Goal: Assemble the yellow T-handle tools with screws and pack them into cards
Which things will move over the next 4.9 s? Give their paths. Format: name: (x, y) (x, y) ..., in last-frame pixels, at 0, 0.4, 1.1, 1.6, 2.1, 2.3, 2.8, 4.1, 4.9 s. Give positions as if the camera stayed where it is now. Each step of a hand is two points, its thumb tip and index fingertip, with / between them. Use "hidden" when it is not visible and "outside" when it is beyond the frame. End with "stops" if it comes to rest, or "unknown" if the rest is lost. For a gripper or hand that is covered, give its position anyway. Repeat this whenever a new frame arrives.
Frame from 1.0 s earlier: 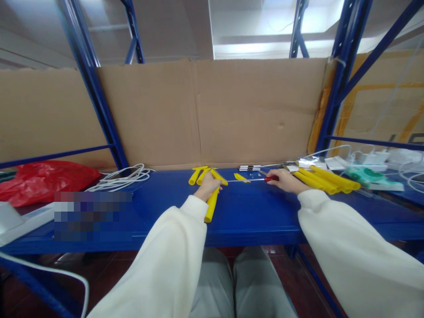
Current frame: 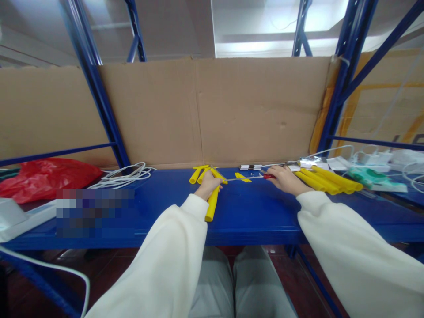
red-handled screwdriver: (257, 178) (252, 181) (252, 184) stops
right hand: (267, 176)/(264, 176) (262, 181)/(259, 179) (259, 186)/(261, 188) (259, 187)/(262, 188) (260, 184)/(263, 186) (259, 187)/(263, 190) (259, 187)/(262, 188) stops

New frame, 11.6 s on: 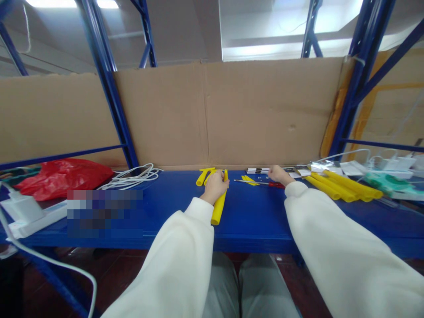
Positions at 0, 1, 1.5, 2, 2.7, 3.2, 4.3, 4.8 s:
left hand: (227, 181)/(224, 180) (236, 185)/(236, 185) (236, 187)/(237, 186) (238, 188)/(238, 185) (242, 192)/(236, 182) (241, 195)/(236, 181) (223, 185)/(223, 177) (223, 185)/(223, 176)
right hand: (265, 174)/(264, 176) (230, 180)/(234, 180) (230, 179)/(235, 180) (232, 180)/(237, 181) (235, 180)/(239, 176) unknown

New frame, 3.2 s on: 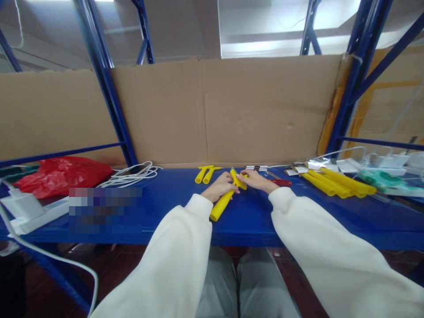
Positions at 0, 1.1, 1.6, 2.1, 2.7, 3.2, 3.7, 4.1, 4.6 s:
yellow T-handle tool: (225, 199) (217, 197) stops
red-handled screwdriver: (274, 183) (262, 181) (259, 177) (258, 177) stops
left hand: (239, 192)/(234, 179) (222, 182)/(222, 174) (222, 182)/(221, 174) (223, 182)/(222, 173) (224, 183)/(223, 174) (224, 183)/(224, 175) (223, 182)/(223, 174) stops

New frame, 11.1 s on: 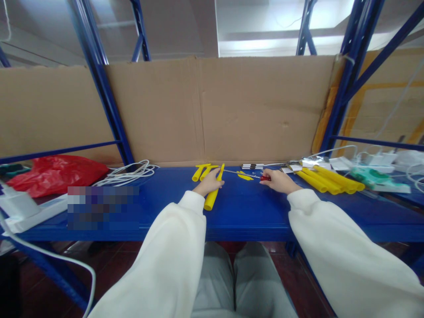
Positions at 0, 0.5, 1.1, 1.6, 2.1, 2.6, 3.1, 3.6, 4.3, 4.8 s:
yellow T-handle tool: (213, 193) (221, 189) (222, 188) stops
red-handled screwdriver: (254, 177) (260, 176) (265, 182) (265, 182) (265, 182) (264, 183) (261, 183) stops
left hand: (223, 183)/(222, 168) (229, 184)/(227, 168) (228, 184)/(226, 173) (226, 179)/(228, 174) (228, 182)/(231, 183) (229, 179)/(232, 178) (227, 177)/(231, 173) stops
right hand: (261, 180)/(264, 180) (269, 181)/(270, 180) (276, 184)/(275, 182) (274, 183)/(271, 182) (272, 182)/(270, 181) (269, 182)/(267, 180) (268, 179)/(266, 178) (265, 174)/(264, 172) (254, 164)/(260, 164) (256, 166)/(260, 165)

